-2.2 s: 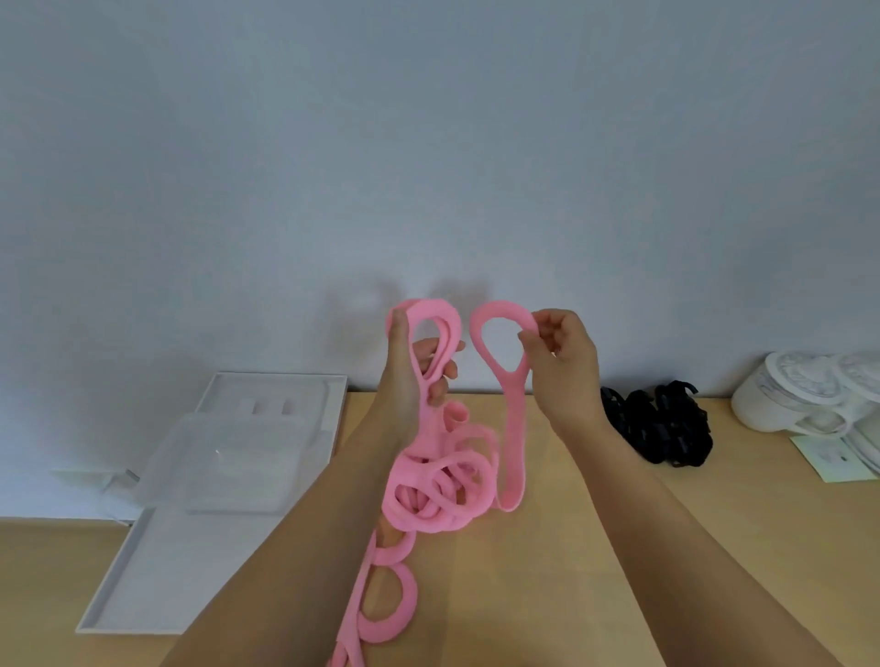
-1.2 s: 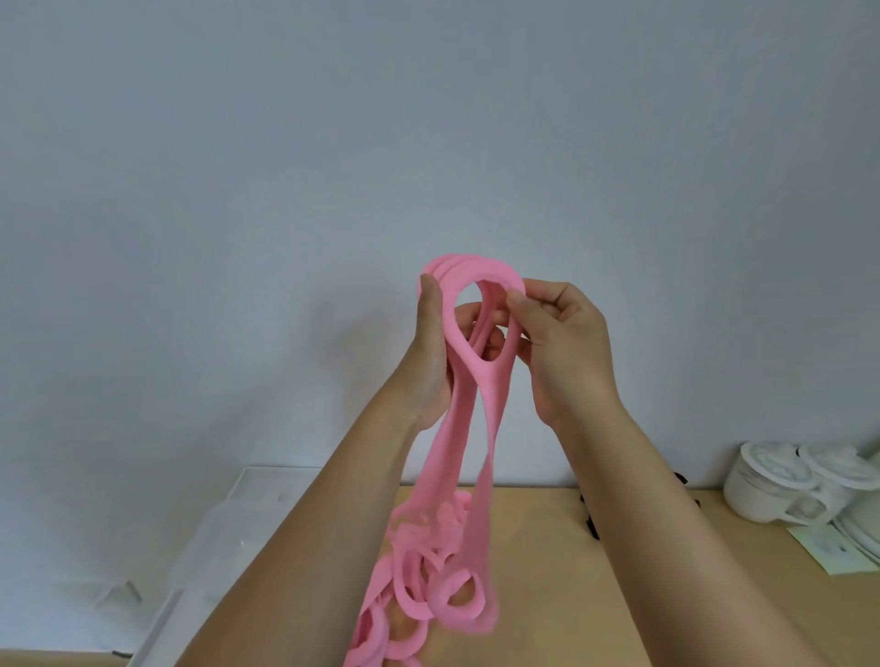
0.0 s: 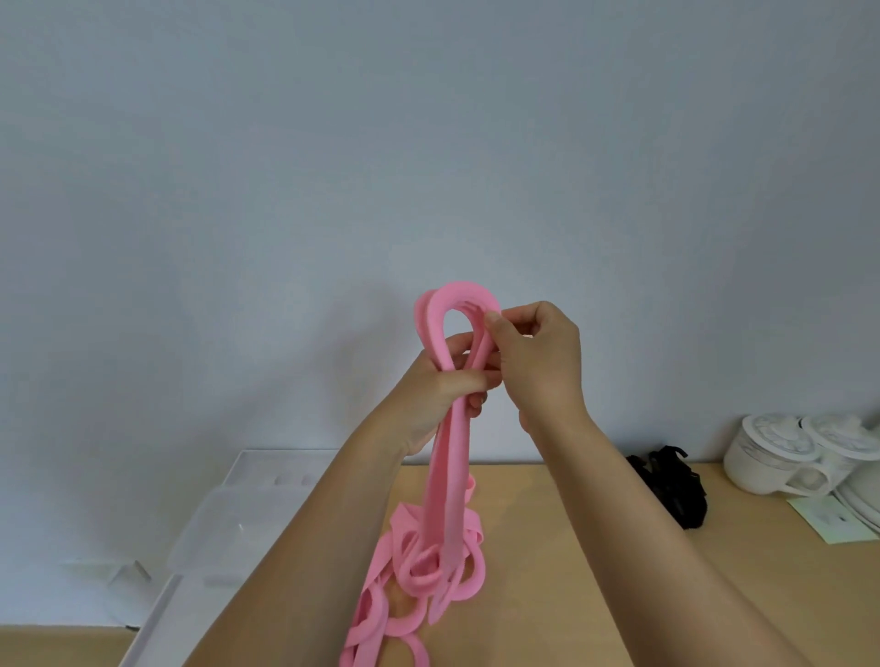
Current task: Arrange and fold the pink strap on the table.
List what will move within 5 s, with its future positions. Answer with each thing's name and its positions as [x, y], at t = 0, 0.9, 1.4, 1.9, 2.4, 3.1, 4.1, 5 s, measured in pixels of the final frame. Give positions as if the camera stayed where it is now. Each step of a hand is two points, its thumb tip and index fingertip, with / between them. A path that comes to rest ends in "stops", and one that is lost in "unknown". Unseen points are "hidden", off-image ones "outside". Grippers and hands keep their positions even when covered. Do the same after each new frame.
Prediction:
bundle of pink straps: [443, 461] [408, 587] [418, 591] [426, 557] [441, 446] [457, 422] [475, 447] [481, 419]
pink strap with loop ends: hidden [454, 516] [461, 503] [465, 471] [489, 428] [477, 421] hidden hidden
left hand: [497, 384]/[509, 358] [434, 498]/[443, 496] [443, 501]/[448, 497] [450, 465]/[460, 461] [457, 329]/[472, 352] [507, 347]/[516, 308] [508, 403]/[533, 390] [495, 335]/[470, 343]
right hand: [494, 311]/[498, 321] [477, 527]/[466, 530] [465, 514]/[474, 504] [492, 424]/[470, 410] [493, 299]/[491, 313] [496, 291]/[498, 296] [484, 288]/[459, 271] [448, 464]/[456, 436]

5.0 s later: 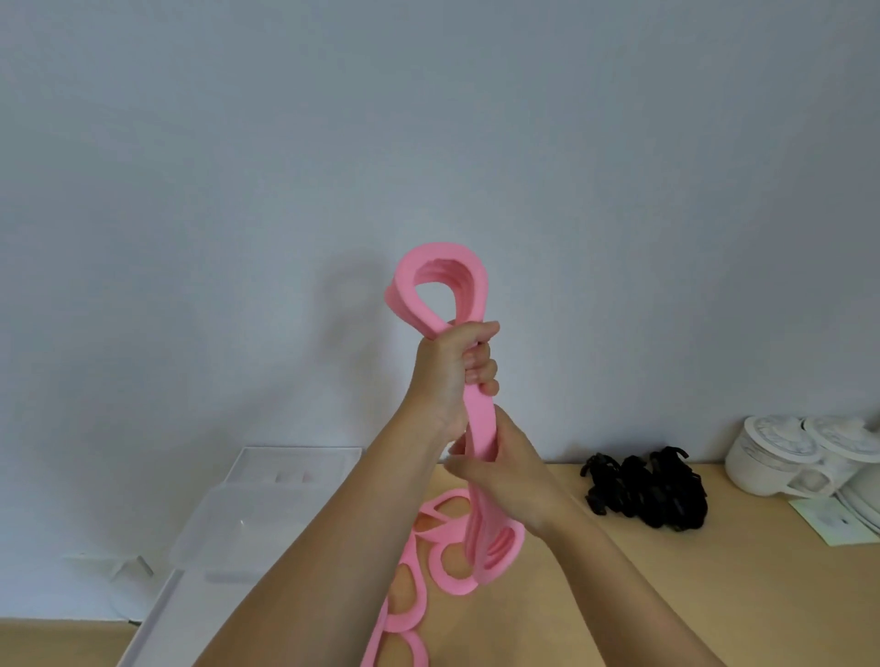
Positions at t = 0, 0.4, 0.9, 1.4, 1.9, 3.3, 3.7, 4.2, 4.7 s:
bundle of pink straps: [480, 417] [484, 411] [503, 395] [490, 450] [528, 465] [763, 607] [764, 619] [774, 627] [774, 627]
left hand: [495, 333]/[470, 341] [483, 340]/[476, 343] [460, 392]/[468, 430] [447, 423]/[446, 436] [520, 407]/[539, 436] [758, 578]/[750, 585] [774, 580]/[696, 566] [638, 556]/[616, 540] [442, 593]/[444, 580]
right hand: [447, 461]/[456, 434] [481, 441]/[488, 437] [486, 410]/[486, 374] [496, 419]/[481, 376] [535, 392]/[535, 367] [794, 634]/[780, 618] [788, 629]/[785, 608] [689, 561]/[672, 543] [485, 585]/[467, 574]

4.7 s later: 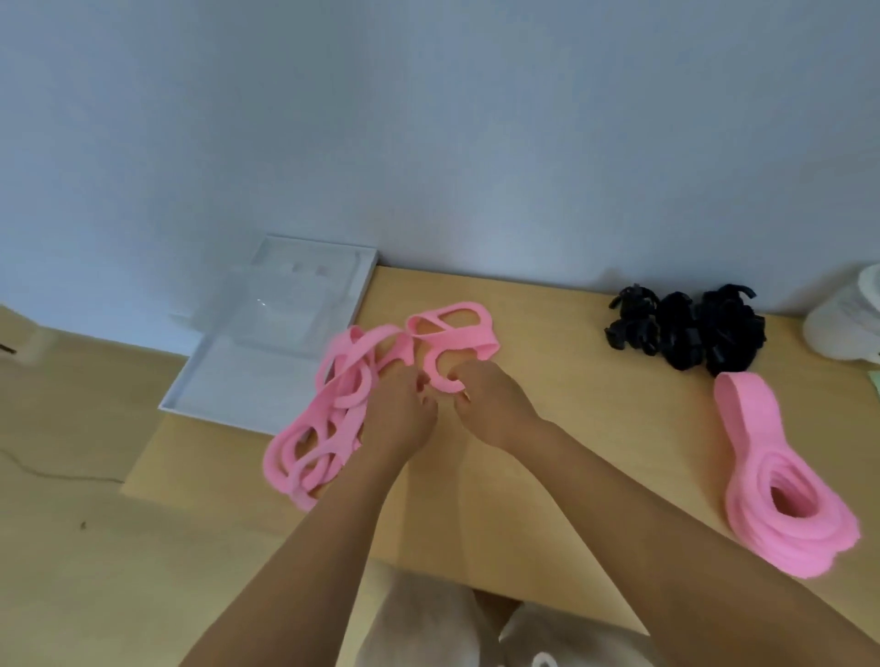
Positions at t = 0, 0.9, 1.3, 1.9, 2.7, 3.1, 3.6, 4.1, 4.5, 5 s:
pink strap with loop ends: [454, 338] [448, 331] [432, 323] [443, 256] [547, 205] [526, 210] [541, 223] [540, 235] [448, 330] [359, 456]
pink strap with loop ends: [378, 355] [378, 352] [386, 310] [400, 258] [496, 229] [496, 243] hidden hidden hidden hidden
left hand: [421, 387]/[426, 377] [384, 368]/[384, 358] [368, 263]/[383, 293] outside/[422, 65] outside outside [584, 91]/[578, 67] [606, 175]/[612, 157] [488, 222]/[462, 247] [362, 383]/[353, 404]
right hand: [461, 387]/[449, 375] [445, 356]/[445, 350] [453, 264]/[437, 270] [403, 44]/[383, 54] outside outside outside outside [468, 70]/[454, 110] [381, 333]/[381, 350]

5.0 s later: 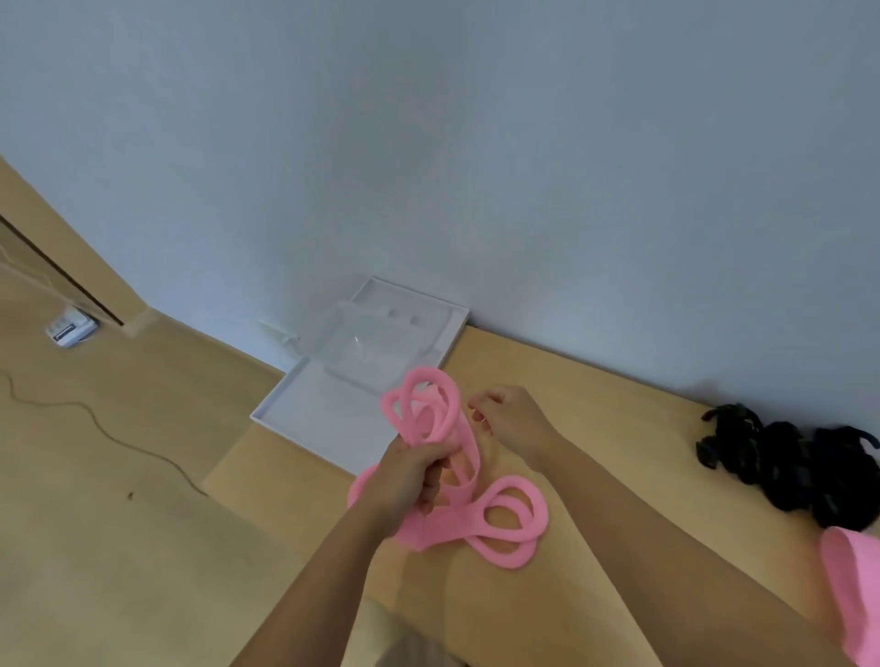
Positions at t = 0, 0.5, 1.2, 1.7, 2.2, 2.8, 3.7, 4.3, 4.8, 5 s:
pink strap with loop ends: [433, 520] [396, 521] [433, 463] [500, 399] [573, 377] [618, 361] [705, 417] [630, 396] [600, 386] [609, 393]
pink strap with loop ends: [461, 454] [435, 413] [517, 433] [644, 425] [871, 429] hidden [866, 478] [722, 403] [662, 375] [667, 377]
left hand: [450, 447]/[442, 467] [417, 448]/[407, 467] [450, 366]/[480, 371] [506, 275]/[543, 285] [646, 234]/[680, 279] [728, 174]/[688, 249] [809, 331]/[830, 318] [736, 230]/[719, 252] [607, 225]/[608, 256] [632, 227]/[632, 258]
right hand: [473, 400]/[470, 417] [424, 456]/[428, 439] [531, 347]/[534, 364] [677, 233]/[653, 231] [795, 135]/[810, 144] outside/[879, 134] [808, 124]/[814, 62] [688, 331]/[662, 323] [647, 357]/[664, 398] [646, 365]/[660, 412]

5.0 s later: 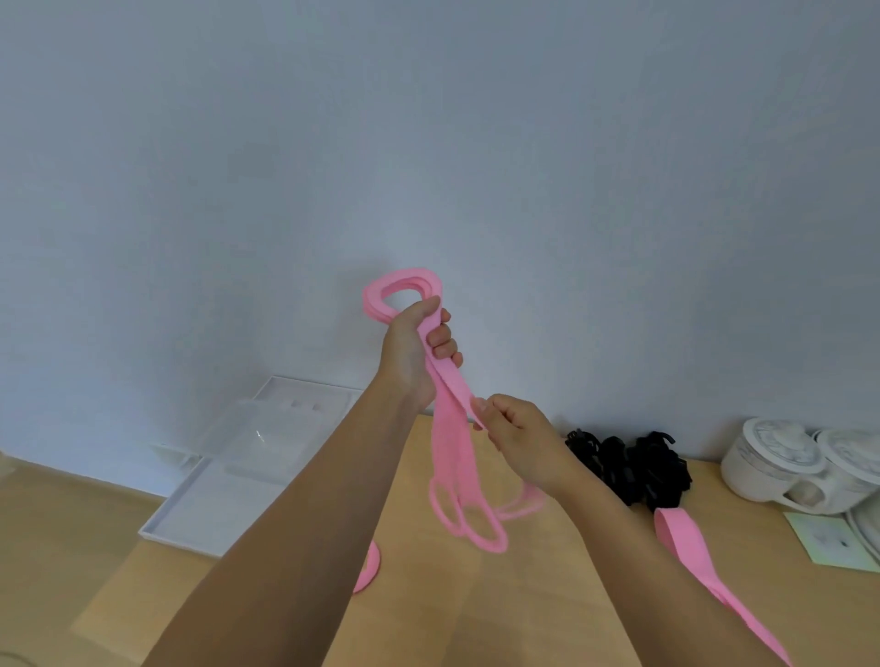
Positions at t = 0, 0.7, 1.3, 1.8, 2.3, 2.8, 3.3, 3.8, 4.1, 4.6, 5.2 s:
pink strap with loop ends: [448, 419] [467, 393] [477, 384] [471, 387] [358, 495] [291, 576] [287, 580] [320, 560] [345, 517] [381, 486] [409, 470]
pink strap with loop ends: [369, 567] [369, 567] [369, 567] [369, 567] [369, 567] [290, 480] [296, 480] [275, 433] [273, 437] [347, 438] [408, 459]
left hand: [441, 303]/[441, 322] [484, 285]/[476, 311] [499, 278]/[495, 302] [489, 294]/[495, 316] [360, 396]/[360, 417] [293, 490]/[288, 509] [290, 496]/[291, 513] [336, 444]/[338, 461] [375, 402]/[368, 425] [369, 342]/[404, 400] [448, 367]/[445, 393]
right hand: [471, 395]/[488, 429] [437, 440]/[460, 435] [449, 423]/[482, 408] [454, 400]/[470, 417] [361, 517]/[366, 512] [319, 532]/[310, 527] [321, 529]/[323, 532] [368, 405]/[365, 430] [372, 403]/[358, 429] [422, 380]/[397, 406] [426, 383]/[429, 427]

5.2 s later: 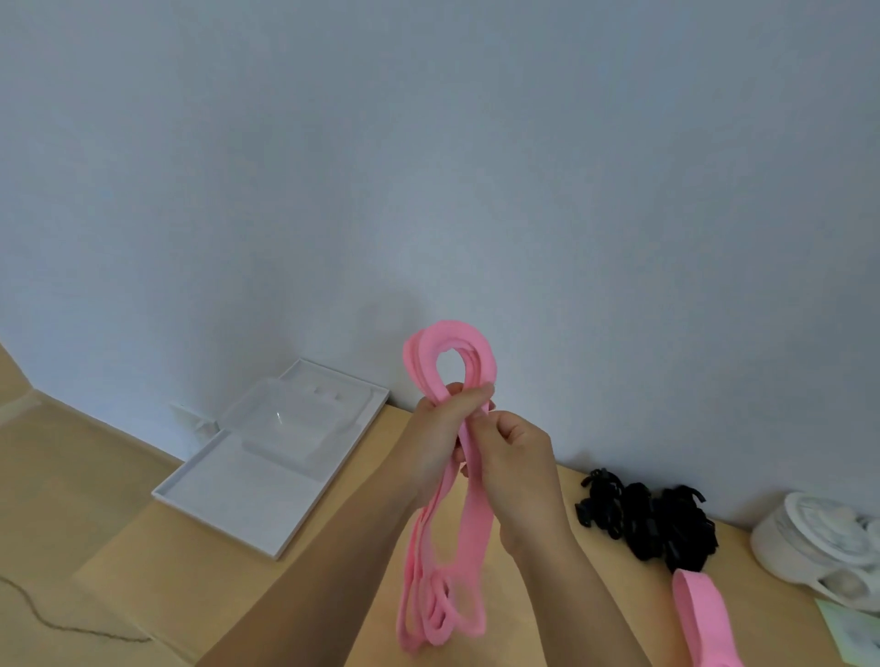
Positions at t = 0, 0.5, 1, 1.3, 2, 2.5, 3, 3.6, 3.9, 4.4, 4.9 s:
pink strap with loop ends: [440, 488] [488, 417] [526, 404] [519, 385] [530, 420] [566, 455] [627, 498] outside [675, 657] outside [625, 623]
pink strap with loop ends: [477, 495] [489, 423] hidden hidden hidden hidden hidden hidden hidden hidden hidden
left hand: [495, 387]/[489, 414] [498, 309]/[509, 341] [541, 294]/[549, 320] [490, 283]/[505, 300] [459, 405]/[477, 470] [574, 484]/[534, 390] [608, 524]/[573, 459] outside/[651, 631] [673, 658]/[650, 652] [622, 619]/[593, 572] [352, 482]/[356, 461]
right hand: [471, 400]/[468, 447] [491, 415]/[493, 470] [460, 443]/[482, 393] [495, 420]/[500, 421] [512, 390]/[527, 341] [542, 397]/[542, 352] [587, 431]/[591, 387] [644, 573]/[644, 544] [647, 592]/[640, 565] [643, 569]/[627, 541] [384, 475]/[383, 455]

